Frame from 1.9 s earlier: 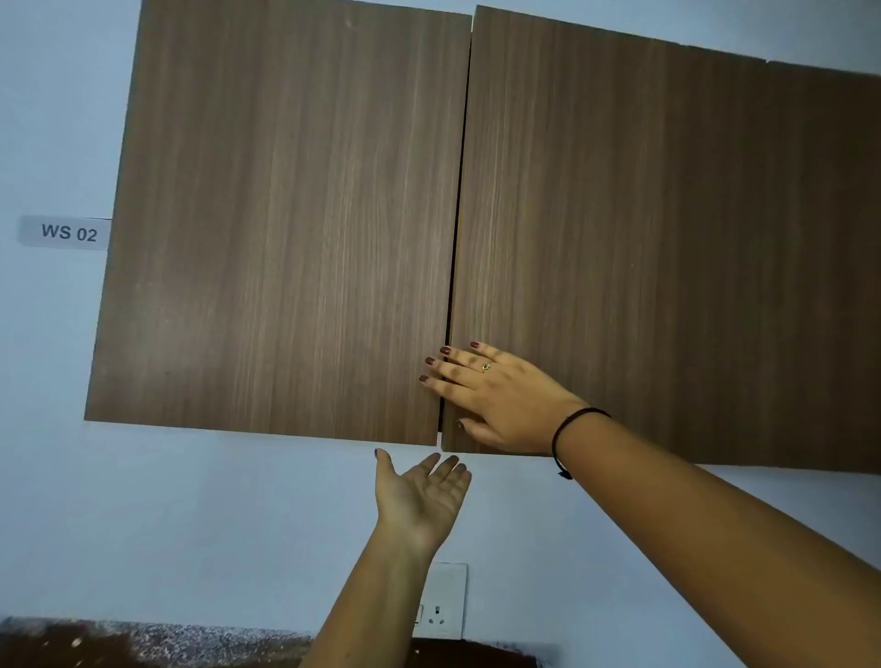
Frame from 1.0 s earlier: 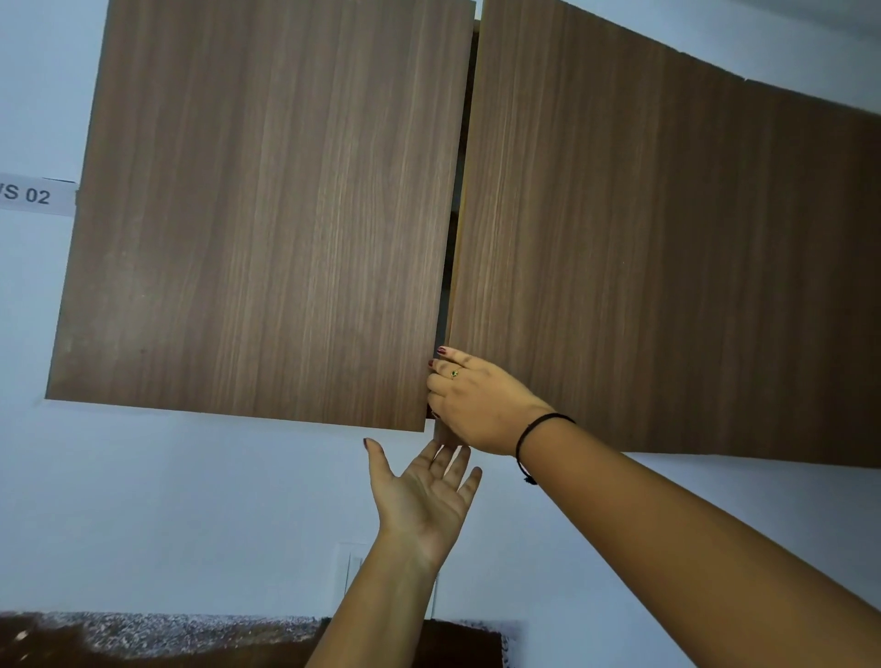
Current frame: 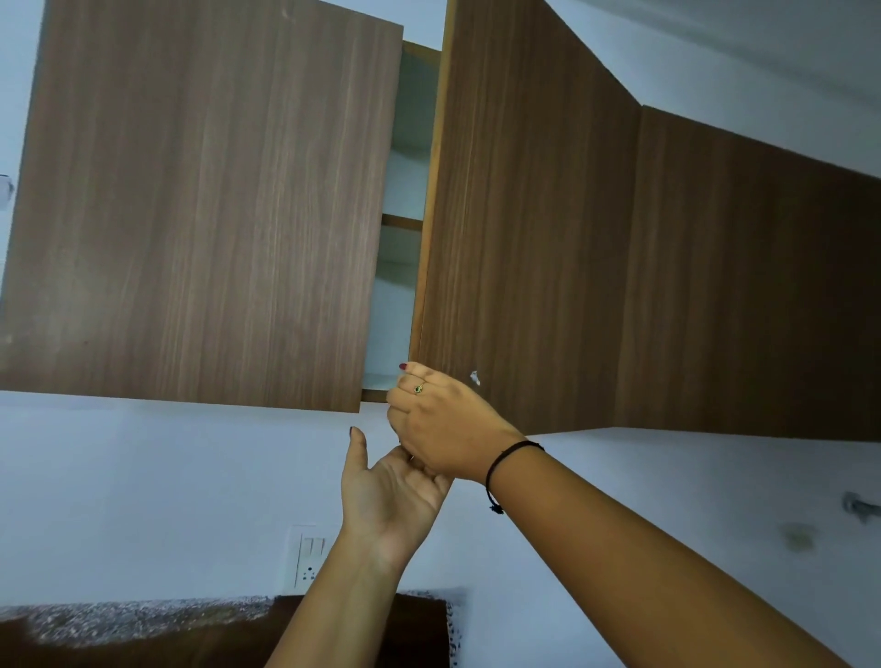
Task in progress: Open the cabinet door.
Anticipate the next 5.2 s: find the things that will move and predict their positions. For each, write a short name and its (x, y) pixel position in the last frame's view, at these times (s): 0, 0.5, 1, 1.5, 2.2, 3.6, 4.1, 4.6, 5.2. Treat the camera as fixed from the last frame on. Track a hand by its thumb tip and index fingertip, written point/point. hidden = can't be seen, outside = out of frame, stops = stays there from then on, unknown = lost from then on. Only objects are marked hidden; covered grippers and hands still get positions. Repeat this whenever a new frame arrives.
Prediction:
wooden cabinet door with white inner face: (530, 227) (578, 229) (597, 261) (591, 261) (656, 267) (747, 252) (757, 241) (766, 239) (784, 239)
left hand: (366, 421)/(436, 421) (418, 441)/(498, 440) (447, 457)/(527, 455) (464, 477)/(541, 472) (554, 496)/(656, 497) (859, 590)/(779, 494) outside/(875, 493) outside outside
right hand: (398, 423)/(403, 422) (456, 444)/(461, 444) (483, 446)/(494, 454) (496, 465)/(519, 471) (623, 495)/(638, 496) outside/(873, 515) outside outside outside

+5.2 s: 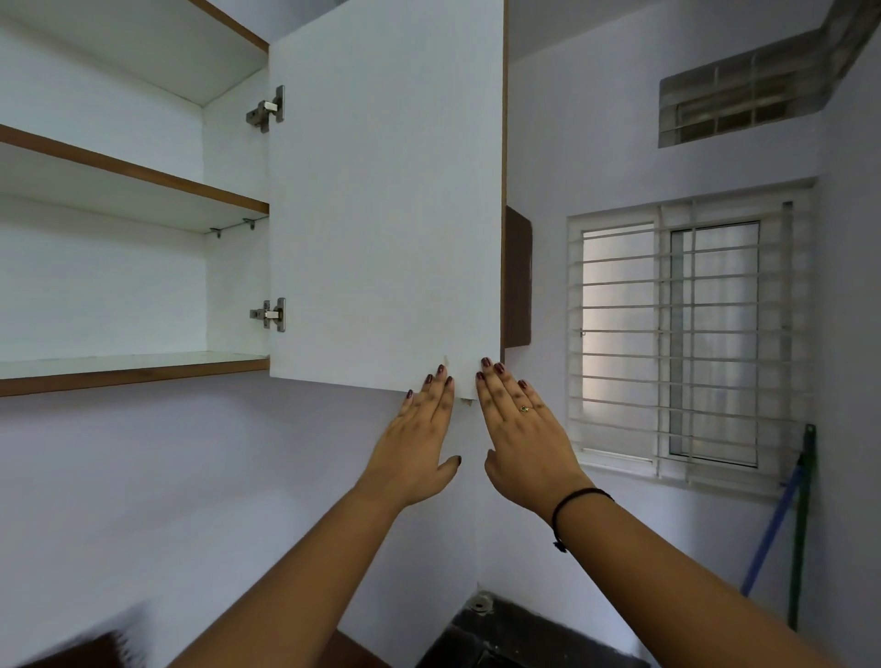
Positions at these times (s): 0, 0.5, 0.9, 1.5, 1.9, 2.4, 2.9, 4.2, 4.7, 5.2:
left hand: (465, 447)/(451, 375) (370, 420)/(359, 346) (248, 454)/(234, 368) (46, 425)/(48, 326) outside outside outside outside outside unknown
right hand: (493, 440)/(483, 373) (430, 461)/(421, 385) (317, 495)/(305, 406) (117, 517)/(128, 411) outside outside outside outside outside unknown

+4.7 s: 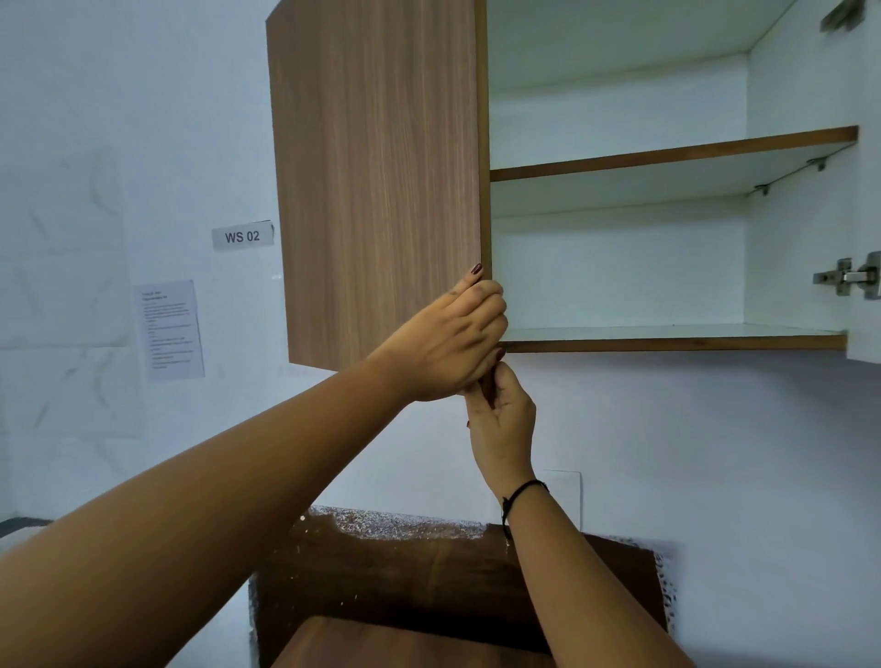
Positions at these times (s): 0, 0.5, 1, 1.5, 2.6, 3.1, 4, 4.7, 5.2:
wooden cabinet door with white inner face: (381, 176) (295, 162) (224, 149) (148, 125) (62, 152) (55, 145) (30, 196) stops
left hand: (504, 344)/(483, 323) (418, 357)/(405, 335) (311, 366)/(305, 339) (176, 376)/(185, 351) outside outside (233, 462)/(215, 388) (384, 498)/(360, 440) (424, 575)/(409, 532)
right hand: (465, 371)/(464, 375) (383, 393)/(387, 407) (274, 422)/(304, 387) (148, 408)/(183, 316) (1, 512)/outside outside (213, 514)/(252, 411) (381, 552)/(424, 461) (470, 618)/(500, 546)

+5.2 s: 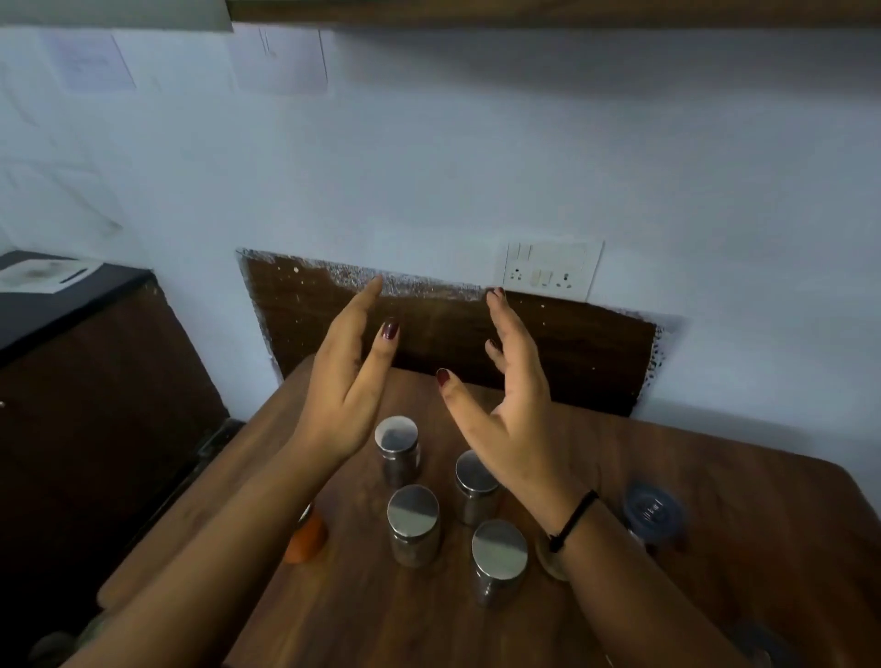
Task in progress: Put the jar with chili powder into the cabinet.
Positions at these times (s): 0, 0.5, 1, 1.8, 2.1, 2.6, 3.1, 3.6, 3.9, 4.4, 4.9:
glass jar of chili powder with steel lid: (304, 534) (304, 534) (304, 534) (304, 534) (285, 513) (294, 515) (320, 428) (382, 397) (417, 382) (440, 371) (440, 371)
left hand: (390, 326)/(378, 278) (381, 411)/(387, 381) (292, 424)/(306, 405) (273, 483)/(270, 461) (297, 527)/(268, 487) (304, 531)/(280, 497) (305, 422)/(308, 405) (376, 380)/(378, 358) (377, 334)/(406, 344) (395, 358)/(451, 363) (395, 362)/(441, 359)
right hand: (445, 373)/(495, 301) (442, 436)/(468, 377) (347, 450)/(371, 401) (285, 512)/(311, 458) (285, 540)/(312, 474) (318, 535)/(328, 473) (324, 488)/(348, 425) (369, 442)/(413, 381) (407, 421)/(447, 366) (454, 392)/(471, 370) (483, 385)/(479, 367)

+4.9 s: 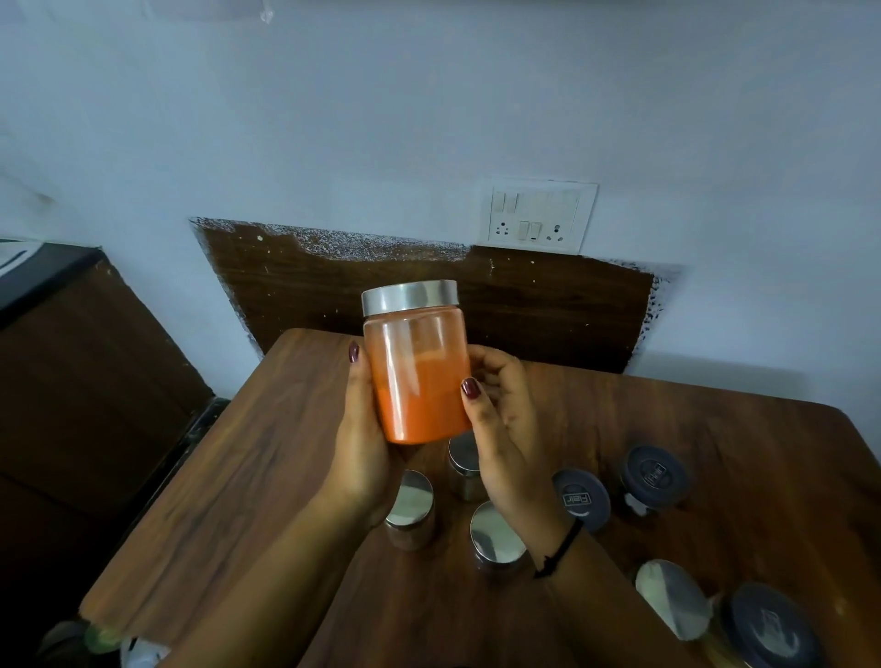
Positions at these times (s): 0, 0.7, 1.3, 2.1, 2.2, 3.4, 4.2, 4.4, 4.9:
glass jar of chili powder with steel lid: (417, 362) (450, 346) (427, 360) (404, 327) (399, 318) (347, 44) outside outside outside
left hand: (362, 355)/(420, 344) (399, 344)/(428, 347) (365, 333)/(427, 335) (348, 298)/(401, 293) (337, 279)/(394, 285) (282, 88)/(254, 16) outside outside outside
right hand: (471, 379)/(465, 349) (458, 374)/(467, 338) (475, 380)/(449, 356) (401, 378)/(443, 299) (390, 373)/(441, 288) (307, 91)/(372, 23) outside outside outside

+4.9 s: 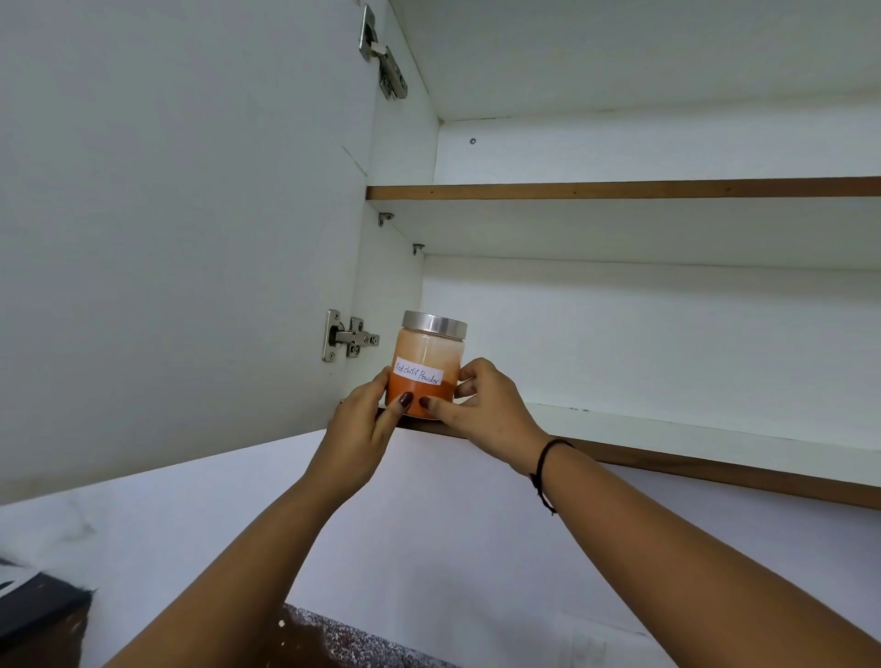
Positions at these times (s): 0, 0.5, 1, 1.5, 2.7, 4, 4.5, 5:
glass jar of chili powder with steel lid: (425, 365) (416, 366) (412, 364) (409, 363) (402, 362) (411, 363) stops
left hand: (408, 391)/(408, 361) (402, 387)/(400, 367) (396, 389)/(378, 382) (402, 390)/(383, 379) (388, 391)/(370, 366) (398, 396)/(376, 367) (400, 391)/(410, 374) (459, 524)/(485, 533)
right hand: (423, 395)/(453, 371) (419, 391)/(445, 374) (417, 387)/(441, 390) (415, 385)/(439, 395) (416, 397)/(420, 412) (430, 393)/(440, 386) (460, 390)/(451, 412) (489, 522)/(474, 536)

